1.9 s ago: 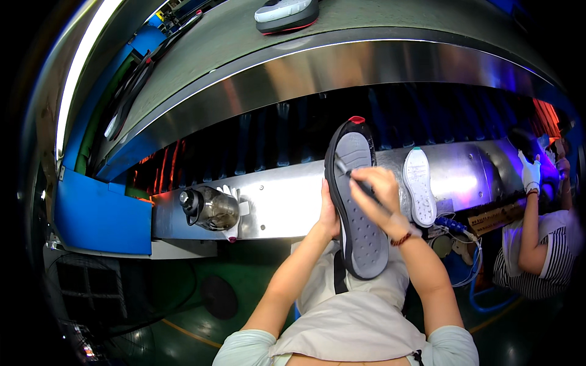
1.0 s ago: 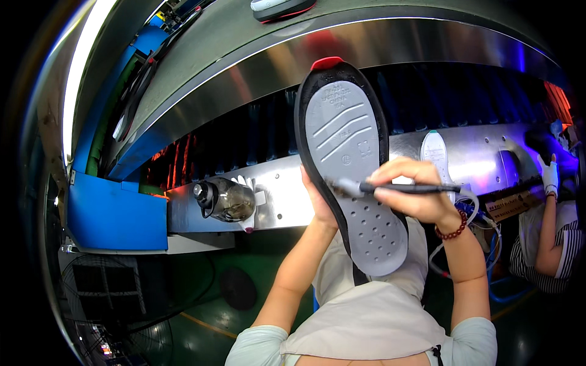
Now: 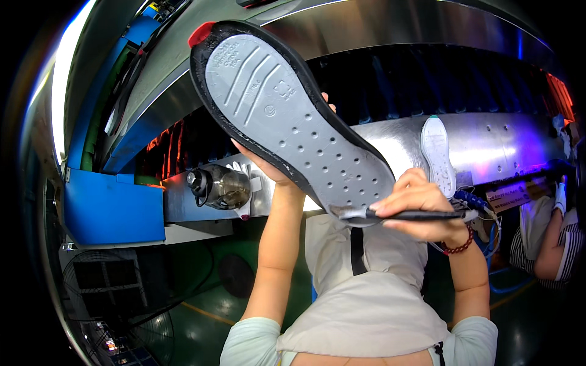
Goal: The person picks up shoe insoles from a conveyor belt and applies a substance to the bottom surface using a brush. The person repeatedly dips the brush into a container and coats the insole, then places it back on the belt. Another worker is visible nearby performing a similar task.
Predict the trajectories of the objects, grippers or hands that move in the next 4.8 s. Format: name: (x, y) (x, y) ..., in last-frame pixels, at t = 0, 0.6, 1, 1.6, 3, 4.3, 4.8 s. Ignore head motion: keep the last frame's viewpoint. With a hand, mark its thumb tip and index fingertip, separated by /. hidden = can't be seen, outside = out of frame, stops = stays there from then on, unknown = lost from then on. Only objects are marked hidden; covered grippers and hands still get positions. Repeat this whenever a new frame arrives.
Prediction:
black and gray shoe sole with red toe tip: (293, 128) (293, 116) (335, 108) (387, 170) (361, 179) (382, 145) outside
black-handled glue brush with tube: (398, 215) (408, 193) (382, 230) (406, 225) (449, 207) (511, 157) (497, 167)
left hand: (234, 140)/(288, 88) (224, 147)/(265, 93) (274, 169)/(321, 136) (352, 172)/(375, 173) (294, 175)/(319, 181) (331, 142)/(356, 150) (498, 24)/(514, 55)
right hand: (392, 225)/(385, 214) (409, 210)/(403, 197) (380, 244)/(373, 230) (405, 235)/(392, 235) (446, 215)/(439, 208) (513, 166)/(510, 157) (496, 166)/(494, 161)

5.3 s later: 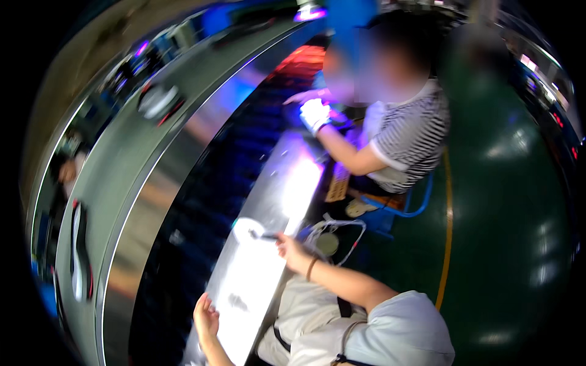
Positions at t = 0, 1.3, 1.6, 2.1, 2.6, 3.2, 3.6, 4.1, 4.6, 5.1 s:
blue metal chair with wooden seat: hidden (374, 319) (374, 319) (387, 335) (407, 353) outside outside (428, 365) (434, 347) (424, 316)
left hand: (200, 298)/(206, 297) (126, 339)/(118, 333) (107, 335)/(101, 321) (108, 327)/(104, 314) (132, 320)/(134, 319) (134, 342)/(139, 341) (128, 296)/(132, 297) (328, 312)/(329, 313) (287, 318)/(286, 311) (264, 105)/(257, 79)
right hand: (280, 233)/(274, 236) (408, 318)/(400, 330) (402, 322)/(387, 330) (421, 333)/(409, 341) (444, 345)/(437, 348) (356, 356)/(356, 356) (371, 354)/(370, 355) (377, 328)/(376, 327) (400, 327)/(399, 328) (392, 292)/(391, 289)

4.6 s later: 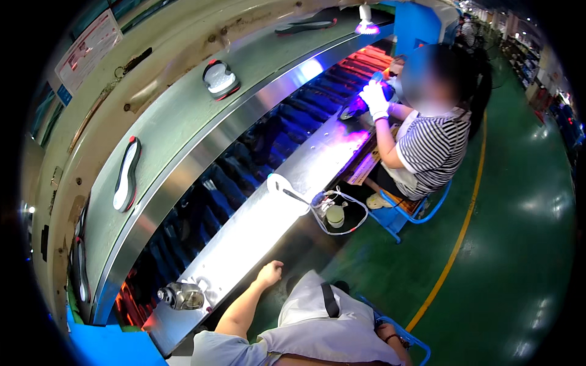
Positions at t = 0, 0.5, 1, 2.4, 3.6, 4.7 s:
black-handled glue brush with tube: (291, 194) (291, 194) (291, 194) (291, 194) (291, 194) (279, 184)
black and gray shoe sole with red toe tip: (307, 26) (307, 26) (307, 26) (294, 63) (242, 251) (243, 245)
blue metal chair with wooden seat: (396, 340) (391, 292) stops
left hand: (280, 269)/(282, 265) (307, 91)/(305, 73) (286, 43)/(275, 36) (279, 97)/(274, 78) (264, 284)/(254, 281) (258, 265)/(259, 263)
right hand: (378, 329)/(377, 329) (382, 289)/(382, 286) (361, 289)/(360, 293) (387, 241)/(386, 241) (315, 199)/(309, 210) (279, 176)/(279, 178)

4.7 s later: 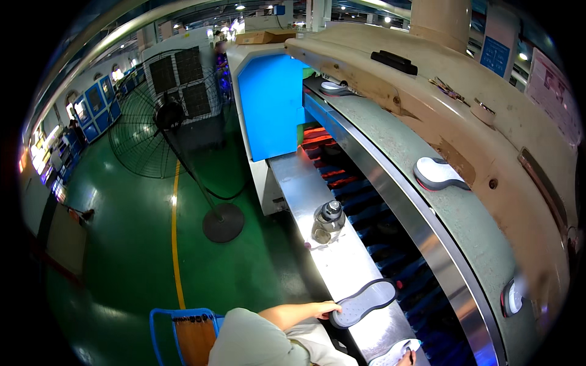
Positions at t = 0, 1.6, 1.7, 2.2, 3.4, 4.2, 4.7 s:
black-handled glue brush with tube: (409, 353) (440, 313) (438, 312) (427, 312) (426, 337) (419, 345) (419, 345)
black and gray shoe sole with red toe tip: (364, 303) (394, 320) (393, 322) (390, 324) (404, 298) (418, 274) (408, 272)
left hand: (340, 311)/(340, 310) (371, 287)/(399, 304) (373, 289)/(397, 306) (377, 295)/(397, 307) (384, 266)/(411, 282) (383, 241)/(422, 250) (375, 231)/(405, 235)
right hand: (414, 348)/(411, 346) (433, 314)/(436, 306) (432, 312)/(435, 304) (415, 306)/(420, 302) (399, 337)/(404, 330) (387, 349)/(394, 341) (390, 351)/(398, 342)

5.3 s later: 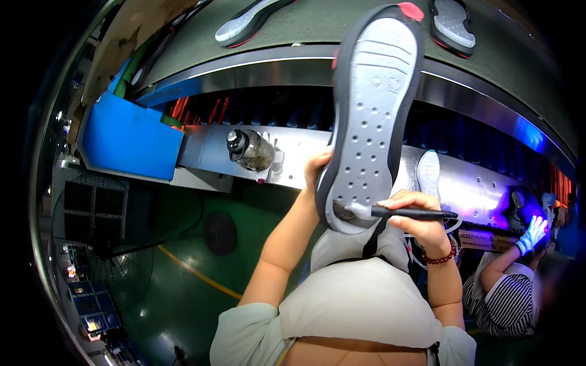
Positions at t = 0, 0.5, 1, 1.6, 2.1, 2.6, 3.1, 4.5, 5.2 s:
black-handled glue brush with tube: (394, 212) (409, 223) (415, 209) (430, 203) (425, 232) (394, 183) (393, 226) (414, 215) (383, 234)
black and gray shoe sole with red toe tip: (371, 121) (397, 150) (385, 182) (370, 192) (345, 185) (338, 166) (328, 168) (337, 136) (366, 117)
left hand: (313, 152)/(345, 140) (365, 144)/(392, 128) (374, 165)/(385, 166) (331, 166)/(349, 170) (284, 145)/(315, 146) (299, 151)/(334, 134) (282, 155)/(322, 133) (275, 116)/(322, 91) (301, 162)/(337, 137)
right hand: (392, 222)/(389, 207) (400, 233)/(394, 224) (410, 223)/(400, 215) (423, 217)/(420, 209) (422, 241)/(419, 231) (386, 188)/(383, 175) (381, 230)/(377, 219) (417, 222)/(412, 209) (382, 238)/(381, 225)

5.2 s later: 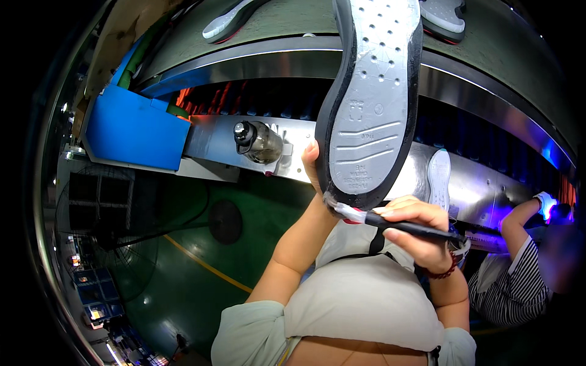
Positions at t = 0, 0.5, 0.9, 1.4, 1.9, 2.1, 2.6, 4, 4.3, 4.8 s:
black-handled glue brush with tube: (392, 224) (409, 218) (422, 217) (431, 230) (435, 222) (439, 208) (461, 202) (396, 166) (371, 192) (407, 178)
black and gray shoe sole with red toe tip: (374, 96) (392, 94) (412, 109) (403, 176) (383, 181) (378, 179) (365, 176) (375, 162) stops
left hand: (303, 144)/(342, 117) (312, 128)/(352, 106) (336, 119)/(374, 114) (362, 155)/(385, 155) (322, 163)/(351, 163) (309, 164)/(339, 164) (282, 174)/(313, 172) (348, 164)/(369, 169) (339, 157)/(360, 163) (333, 157)/(359, 161)
right hand: (391, 228)/(390, 214) (403, 224)/(400, 211) (407, 234)/(405, 219) (424, 232)/(414, 227) (440, 225)/(424, 223) (444, 219)/(429, 214) (454, 213)/(449, 203) (386, 172)/(394, 160) (367, 197)/(367, 186) (428, 175)/(410, 173)

